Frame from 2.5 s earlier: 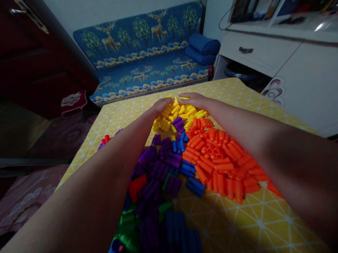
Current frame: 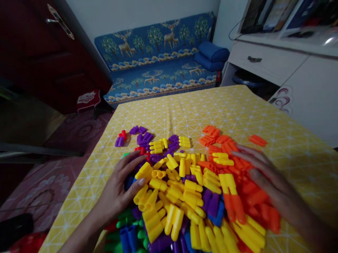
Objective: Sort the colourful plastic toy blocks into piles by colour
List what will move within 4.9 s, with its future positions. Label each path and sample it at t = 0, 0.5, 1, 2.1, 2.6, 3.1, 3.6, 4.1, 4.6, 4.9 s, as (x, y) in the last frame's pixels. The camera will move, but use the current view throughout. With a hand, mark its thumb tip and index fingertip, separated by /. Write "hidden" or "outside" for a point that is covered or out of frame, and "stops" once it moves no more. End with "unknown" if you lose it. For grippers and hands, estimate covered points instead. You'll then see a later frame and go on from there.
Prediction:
pile of colourful plastic toy blocks: (185, 193) (172, 195) (179, 199) (179, 210) (177, 220) (173, 230) (149, 233) outside (152, 234) (142, 230)
left hand: (145, 177)/(147, 158) outside/(179, 205) (149, 133)/(147, 124) (129, 153)/(126, 137) (153, 155)/(159, 141) (108, 219)/(113, 186) (112, 187)/(127, 161) outside/(100, 194) outside outside/(103, 244)
right hand: (248, 171)/(234, 154) outside/(171, 185) (208, 129)/(203, 123) (244, 146)/(238, 133) (193, 150)/(181, 140) unknown

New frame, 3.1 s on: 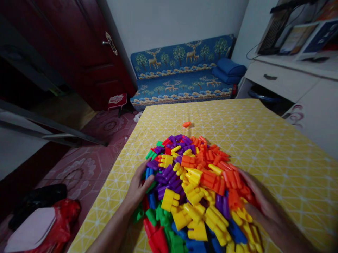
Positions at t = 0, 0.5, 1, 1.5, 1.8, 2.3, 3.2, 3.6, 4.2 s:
pile of colourful plastic toy blocks: (190, 191) (176, 185) (170, 191) (176, 190) (172, 182) (168, 169) (172, 171) (171, 175) (174, 182)
left hand: (151, 174)/(149, 159) (157, 153)/(160, 144) (148, 178)/(153, 153) (150, 252)/(140, 196) (160, 219)/(150, 184) (168, 181)/(167, 150) (171, 135)/(169, 130) (172, 138)/(174, 130) (131, 182)/(127, 166)

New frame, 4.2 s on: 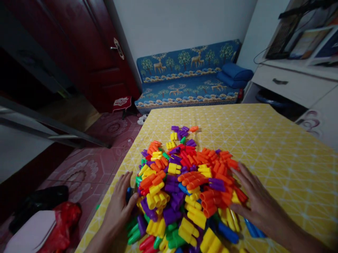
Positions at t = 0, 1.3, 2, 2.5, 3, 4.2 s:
pile of colourful plastic toy blocks: (182, 191) (179, 191) (176, 184) (175, 184) (170, 184) (172, 198)
joined orange toy blocks: hidden (183, 136) (183, 136) (183, 136) (183, 136) (179, 163)
left hand: (136, 190)/(132, 172) outside/(161, 225) (141, 187)/(142, 172) (132, 165)/(135, 155) unknown
right hand: (228, 198)/(233, 168) outside/(208, 224) (192, 182)/(187, 165) (193, 150)/(195, 141) (172, 160)/(174, 145) (181, 168)/(180, 163)

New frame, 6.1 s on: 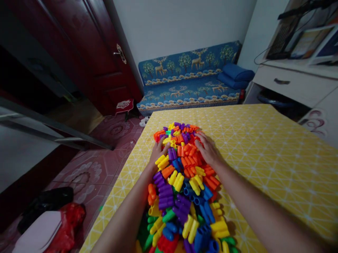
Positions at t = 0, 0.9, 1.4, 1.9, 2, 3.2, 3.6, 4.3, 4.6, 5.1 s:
pile of colourful plastic toy blocks: (182, 183) (190, 178) (189, 187) (190, 193) (190, 197) (190, 181) (192, 180) stops
left hand: (171, 143)/(167, 137) (168, 131)/(164, 127) (150, 168)/(151, 153) outside/(151, 240) outside/(159, 244) (174, 161)/(165, 141) (170, 181)/(165, 165) (166, 162)/(165, 155) (162, 162)/(164, 155) (166, 146)/(165, 140)
right hand: (197, 140)/(195, 134) (221, 139)/(215, 140) (234, 143)/(223, 143) outside/(258, 231) outside/(245, 249) (213, 163)/(219, 140) (217, 186)/(223, 165) outside outside/(174, 240) (234, 140)/(236, 134)

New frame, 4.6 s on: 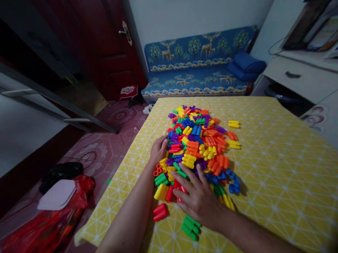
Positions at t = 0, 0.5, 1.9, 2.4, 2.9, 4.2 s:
pile of colourful plastic toy blocks: (194, 155) (194, 156) (195, 154) (193, 153) (193, 151) (189, 160)
left hand: (168, 140)/(169, 136) (172, 128)/(170, 123) (171, 122)/(171, 120) (171, 123)/(166, 117) (166, 122)/(167, 118) (170, 143)/(171, 139)
right hand: (180, 200)/(176, 194) (235, 126)/(237, 122) (187, 109)/(189, 113) (172, 116)/(174, 112) (181, 143)/(177, 134) (204, 154)/(203, 141)

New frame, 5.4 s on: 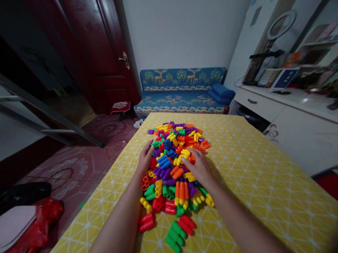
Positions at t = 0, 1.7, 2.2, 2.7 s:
left hand: (154, 146)/(154, 141) (146, 142)/(150, 138) (210, 172)/(212, 159) (203, 163)/(204, 151)
right hand: (183, 159)/(186, 148) (203, 156)/(197, 149) (237, 156)/(220, 152) (236, 154)/(218, 152)

